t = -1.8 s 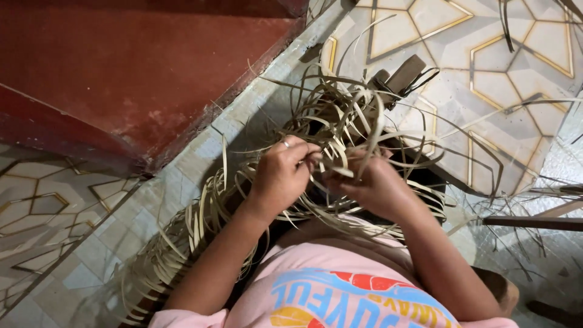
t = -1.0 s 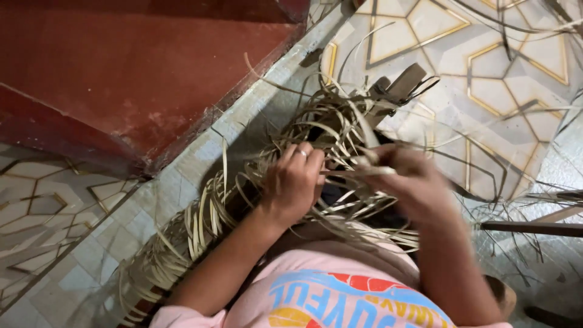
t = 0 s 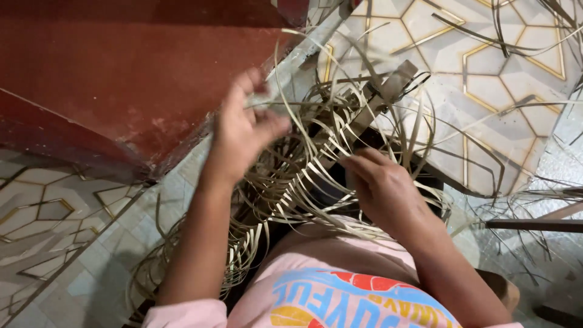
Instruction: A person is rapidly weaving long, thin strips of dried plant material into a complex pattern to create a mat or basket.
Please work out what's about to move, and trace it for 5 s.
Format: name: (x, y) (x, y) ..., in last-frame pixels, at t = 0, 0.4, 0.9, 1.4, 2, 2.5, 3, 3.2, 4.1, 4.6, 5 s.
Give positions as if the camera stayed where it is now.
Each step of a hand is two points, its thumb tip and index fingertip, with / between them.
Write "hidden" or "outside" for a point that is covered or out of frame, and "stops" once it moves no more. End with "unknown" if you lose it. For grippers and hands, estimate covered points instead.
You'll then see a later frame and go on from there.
left hand: (284, 122)/(266, 90) (297, 173)/(301, 167) (276, 159)/(284, 155) (308, 160)/(308, 157) (314, 184)/(325, 149) (254, 182)/(258, 176) (271, 166)/(247, 157) (313, 169)/(302, 158) (295, 166)/(297, 165) (284, 162)/(296, 162) (280, 154)/(288, 162)
right hand: (351, 172)/(341, 167) (308, 170)/(304, 143) (343, 151)/(337, 135) (325, 155)/(321, 148) (319, 181)/(329, 184) (319, 220)/(301, 208) (315, 156)/(312, 147) (322, 151)/(321, 145) (325, 146)/(325, 110) (303, 160)/(302, 147) (316, 177)/(319, 172)

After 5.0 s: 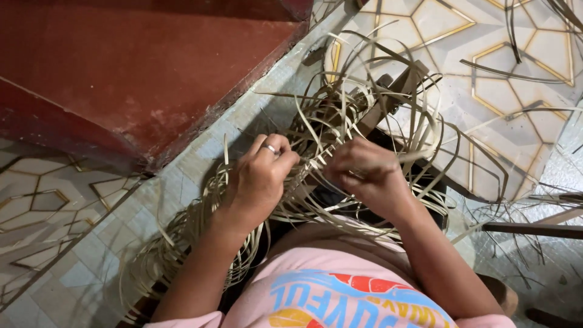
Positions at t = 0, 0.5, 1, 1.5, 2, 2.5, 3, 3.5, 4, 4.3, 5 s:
woven mat of dried plant strips: (295, 184) (298, 184) (303, 179) (302, 180) (304, 182) (304, 179) (303, 180) (304, 182) (306, 178) (308, 178) (311, 176)
left hand: (286, 155)/(294, 163) (309, 164)/(306, 162) (315, 157)/(312, 154) (311, 158)/(317, 151) (320, 158)/(318, 155) (324, 156)/(324, 151) (320, 154)/(320, 152) (326, 152)/(325, 152) (328, 155)/(329, 153) (331, 146)/(328, 146) (335, 144)/(330, 142)
right hand: (324, 179)/(327, 175) (326, 179)/(322, 172) (350, 158)/(356, 145) (326, 165)/(338, 163) (336, 175)/(348, 174) (350, 160)/(360, 147) (339, 171)/(346, 166) (338, 174)/(342, 163) (357, 147)/(359, 139) (388, 218)/(388, 190) (374, 176)/(370, 167)

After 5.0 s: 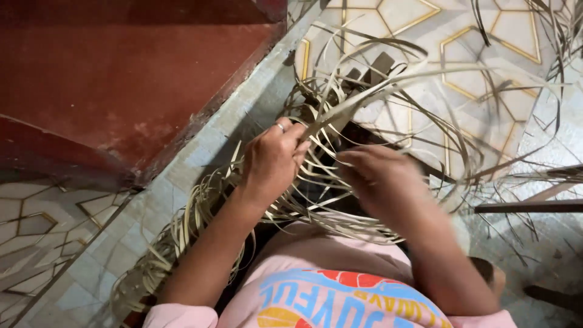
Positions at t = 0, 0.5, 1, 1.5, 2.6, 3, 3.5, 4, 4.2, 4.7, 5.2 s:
woven mat of dried plant strips: (284, 175) (278, 176) (280, 173) (280, 173) (271, 180) (270, 179) (271, 183) (274, 182) (272, 181) (263, 182) (272, 181)
left hand: (306, 142)/(301, 140) (253, 83)/(219, 55) (299, 138)/(309, 127) (290, 127)/(285, 109) (273, 163)/(269, 166) (266, 174)/(278, 176) (291, 170)/(305, 156) (303, 164)/(308, 149) (302, 169)/(292, 161) (142, 138)/(131, 168) (287, 159)/(277, 153)
right hand: (345, 170)/(340, 161) (318, 143)/(316, 138) (315, 137)/(308, 122) (341, 120)/(340, 106) (294, 155)/(294, 158) (289, 127)/(288, 117) (296, 134)/(295, 106) (303, 160)/(302, 149) (302, 157)/(302, 150) (303, 153)/(296, 146) (291, 148)/(285, 144)

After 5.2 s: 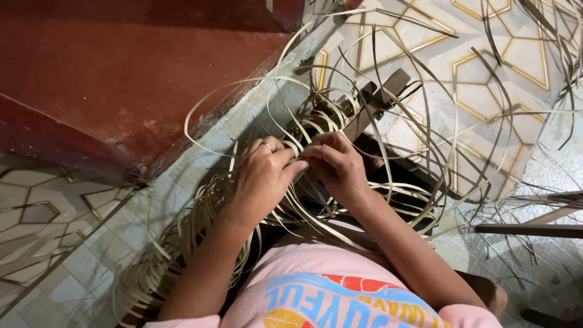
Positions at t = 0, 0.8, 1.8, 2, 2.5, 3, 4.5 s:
left hand: (303, 164)/(292, 158) (292, 160)/(297, 159) (298, 159)/(292, 164) (296, 162)/(294, 166) (305, 160)/(293, 157) (305, 159)/(305, 155) (318, 159)/(314, 161)
right hand: (307, 153)/(302, 149) (299, 153)/(306, 148) (308, 179)/(305, 176) (311, 161)/(307, 162) (300, 182)/(306, 167) (304, 145)/(308, 144) (330, 146)/(330, 142)

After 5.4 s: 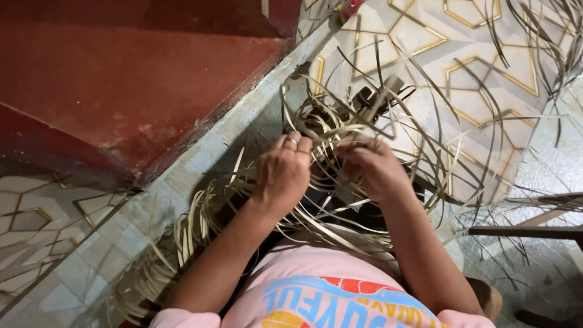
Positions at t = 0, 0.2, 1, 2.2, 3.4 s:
woven mat of dried plant strips: (288, 184) (288, 183) (287, 183) (276, 180) (276, 176)
left hand: (313, 153)/(307, 154) (314, 155)/(308, 154) (310, 151)/(309, 152) (291, 121)/(283, 132) (251, 164)/(255, 170)
right hand: (342, 154)/(335, 147) (326, 169)/(324, 164) (391, 172)/(410, 155) (340, 150)/(336, 142) (294, 147)/(298, 146)

